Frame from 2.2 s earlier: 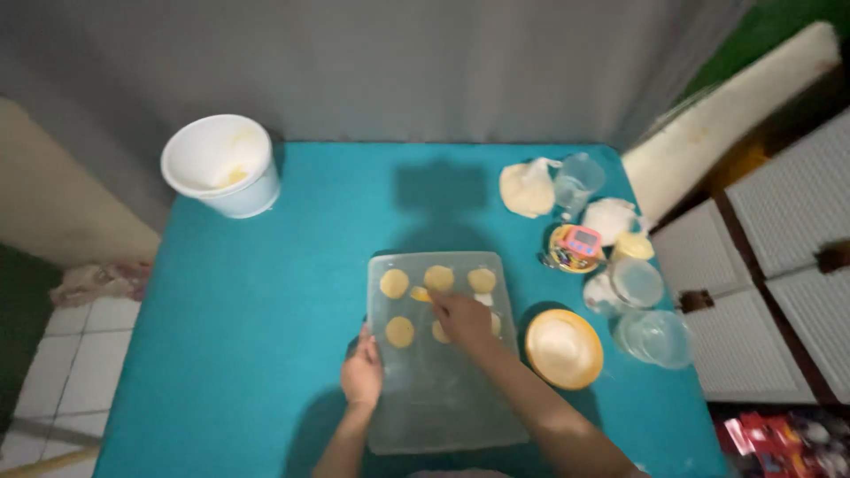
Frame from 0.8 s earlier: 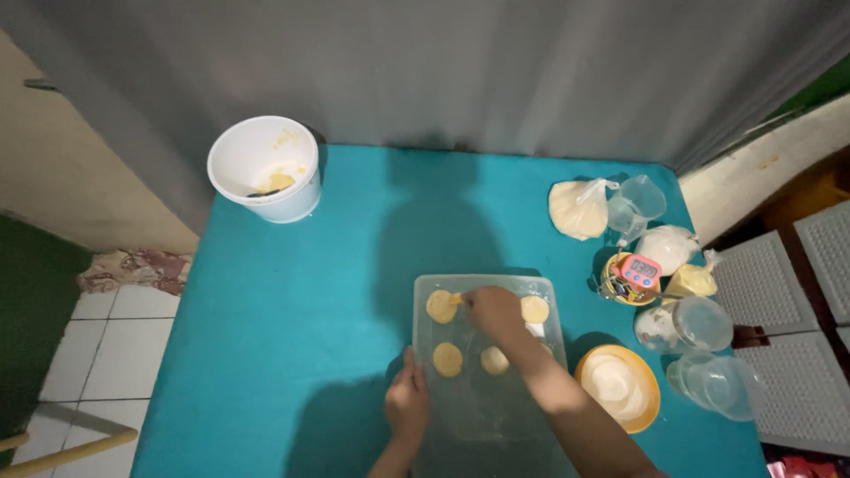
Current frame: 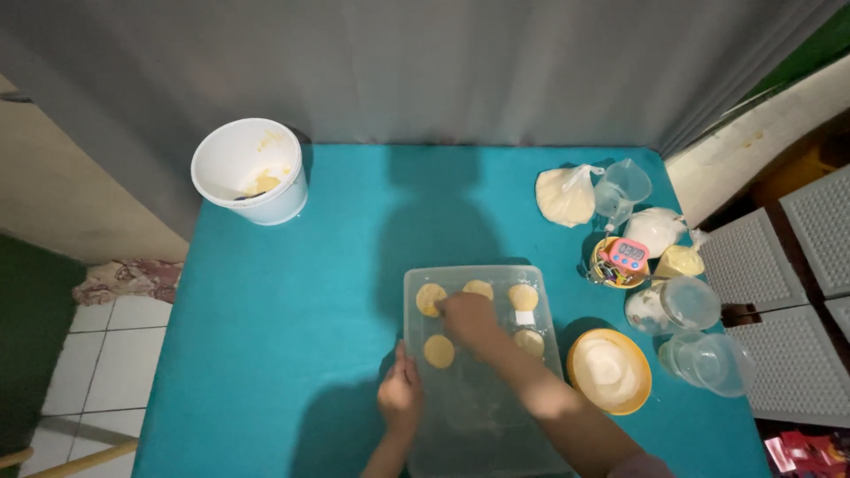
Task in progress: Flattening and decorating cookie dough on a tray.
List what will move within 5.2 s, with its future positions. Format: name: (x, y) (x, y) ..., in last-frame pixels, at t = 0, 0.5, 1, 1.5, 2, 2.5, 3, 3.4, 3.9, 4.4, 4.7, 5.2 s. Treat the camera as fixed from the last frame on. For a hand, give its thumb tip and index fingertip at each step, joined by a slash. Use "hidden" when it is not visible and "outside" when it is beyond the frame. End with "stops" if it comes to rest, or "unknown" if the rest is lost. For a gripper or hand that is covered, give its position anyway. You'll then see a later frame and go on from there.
yellow plastic fork: (440, 305) (498, 291) (489, 295) (493, 287) (500, 293) (540, 303) (525, 291) (530, 287) (535, 283) (544, 294) (544, 295) (521, 299)
right hand: (448, 315)/(440, 303) (504, 294)/(501, 290) (491, 296)/(489, 293) (499, 289)/(497, 287) (509, 301)/(501, 295) (543, 304)/(542, 300) (529, 293)/(528, 293) (533, 286)/(532, 286) (538, 287)/(537, 286) (548, 299)/(547, 297) (545, 300)/(544, 301) (531, 303)/(525, 303)

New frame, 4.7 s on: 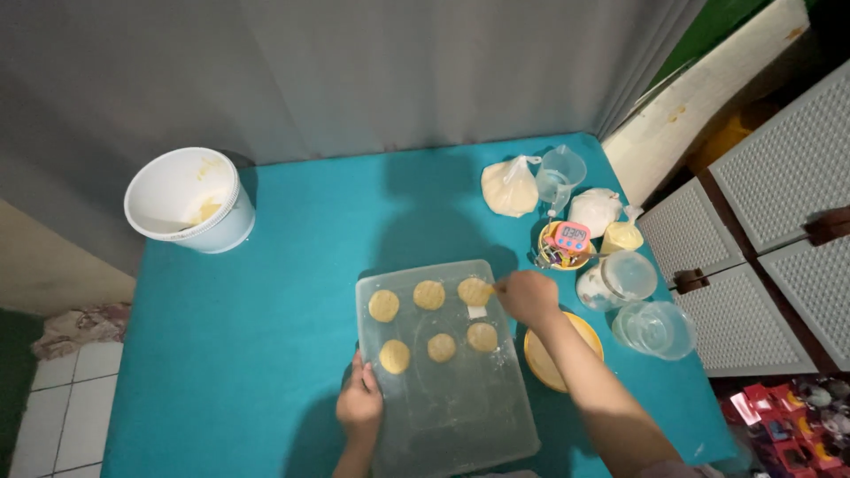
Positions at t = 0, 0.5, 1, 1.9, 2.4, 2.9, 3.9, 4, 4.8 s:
yellow plastic fork: (497, 288) (476, 295) (489, 313) (504, 335) (498, 341) (493, 338) (473, 346) (461, 355) (439, 369)
left hand: (367, 368)/(358, 353) (367, 367)/(357, 351) (366, 368)/(358, 353) (364, 369)/(356, 353) (365, 368)/(357, 354) (366, 368)/(358, 353) (365, 369)/(357, 354) (365, 369)/(357, 355) (441, 374)/(437, 360)
right hand: (498, 292)/(498, 293) (485, 298)/(481, 299) (495, 317)/(496, 318) (506, 339)/(508, 338) (501, 351)/(501, 351) (502, 339)/(497, 337) (482, 350)/(481, 350) (471, 356)/(467, 354) (452, 367)/(445, 365)

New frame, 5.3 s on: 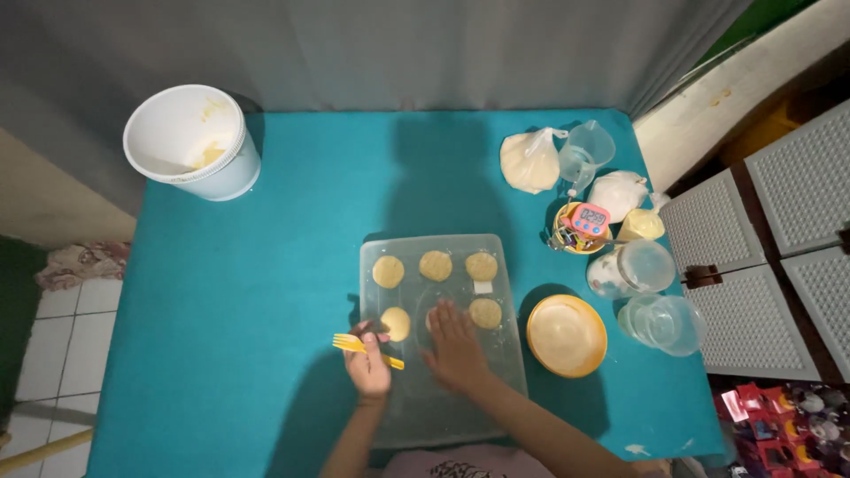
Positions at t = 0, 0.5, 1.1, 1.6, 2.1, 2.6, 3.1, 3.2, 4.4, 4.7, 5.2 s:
yellow plastic fork: (368, 351) (366, 350) (354, 355) (347, 353) (363, 346) (450, 306) (458, 318) (463, 319) (468, 318) (460, 312) (454, 322)
left hand: (369, 335)/(381, 333) (368, 336)/(382, 338) (350, 339)/(366, 327) (344, 337)/(360, 345) (363, 330)/(377, 338) (420, 331)/(402, 300) (425, 368)/(381, 303) stops
right hand: (423, 351)/(435, 309) (428, 339)/(435, 303) (390, 350)/(391, 309) (388, 352)/(388, 314) (432, 340)/(438, 306) (462, 329)/(458, 309) (462, 326)/(457, 318) (466, 328)/(461, 316) (477, 325)/(470, 319) (473, 318)/(463, 310) (458, 330)/(454, 325)

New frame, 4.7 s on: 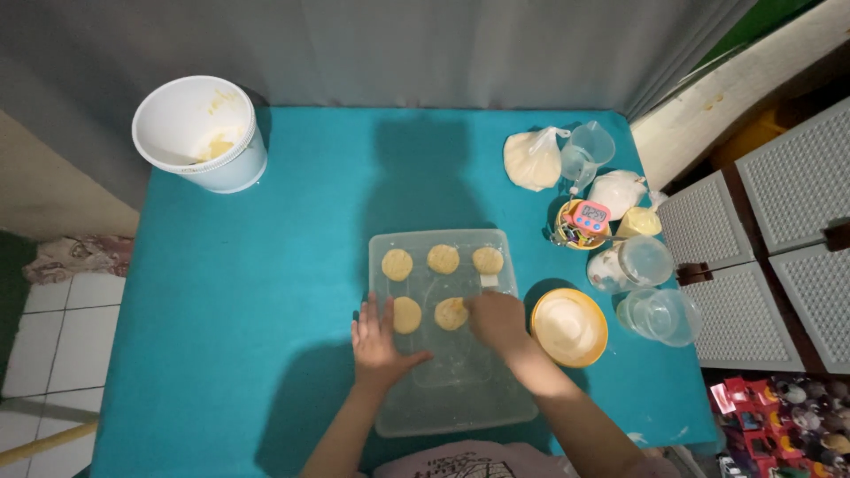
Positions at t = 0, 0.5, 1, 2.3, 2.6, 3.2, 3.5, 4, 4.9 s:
yellow plastic fork: (465, 304) (460, 314) (426, 321) (406, 309) (413, 303) (419, 299) (423, 303) (423, 298) (543, 312)
left hand: (429, 358)/(388, 296) (429, 358)/(387, 297) (420, 350)/(371, 301) (425, 351)/(370, 300) (423, 353)/(370, 302) (422, 351)/(371, 302) (423, 352)/(372, 302) (420, 351)/(369, 300) (419, 345)/(364, 297)
right hand: (478, 310)/(467, 302) (465, 322)/(460, 316) (435, 326)/(431, 320) (414, 324)/(406, 311) (419, 306)/(411, 302) (428, 305)/(419, 300) (434, 306)/(428, 303) (437, 311)/(427, 302) (552, 322)/(538, 323)

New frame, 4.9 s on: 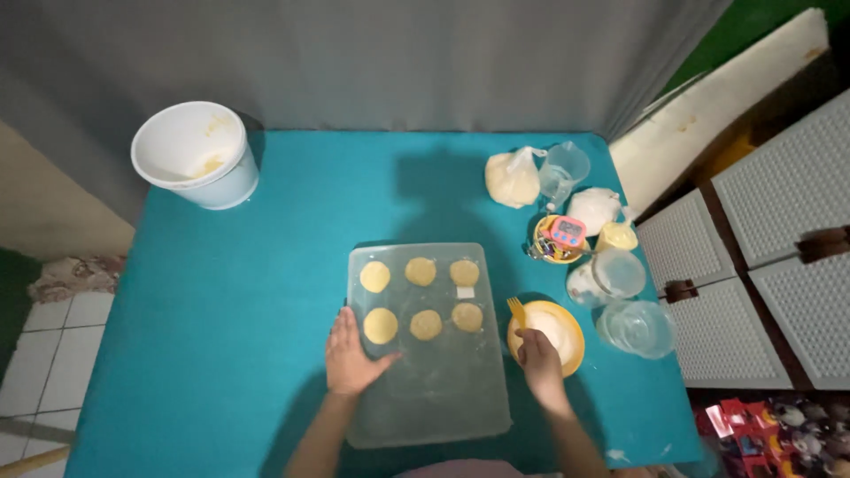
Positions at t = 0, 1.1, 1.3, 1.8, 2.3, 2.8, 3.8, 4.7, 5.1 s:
yellow plastic fork: (521, 323) (509, 332) (509, 336) (502, 346) (458, 300) (488, 273) (473, 274) (458, 263) (462, 269)
left hand: (398, 355)/(345, 308) (385, 338)/(340, 313) (371, 332)/(337, 312) (364, 341)/(336, 321) (357, 332)/(328, 313) (362, 332)/(332, 314) (393, 363)/(329, 310) stops
right hand: (529, 331)/(516, 334) (500, 342)/(501, 345) (497, 344)/(503, 349) (494, 355)/(500, 360) (470, 311)/(462, 286) (481, 286)/(488, 266) (477, 278)/(479, 280) (461, 265)/(464, 263) (471, 263)/(477, 265)

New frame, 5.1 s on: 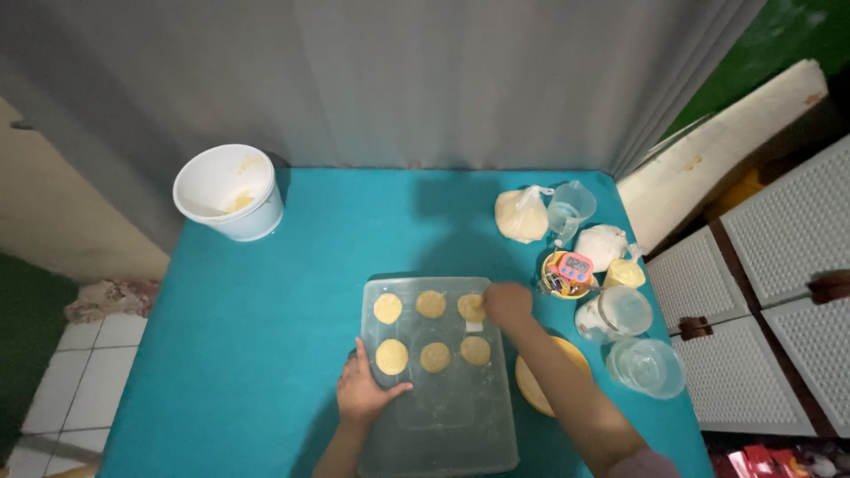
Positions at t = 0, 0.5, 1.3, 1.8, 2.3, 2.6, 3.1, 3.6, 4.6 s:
yellow plastic fork: (481, 303) (449, 300) (437, 302) (445, 301) (429, 304) (432, 304) (396, 305) (387, 307) (401, 315)
right hand: (490, 297)/(496, 299) (456, 297)/(461, 296) (448, 298)/(452, 300) (451, 298)/(457, 299) (438, 294)/(443, 297) (441, 299)/(444, 301) (402, 304)/(408, 303) (396, 295)/(399, 294) (405, 318)/(413, 318)

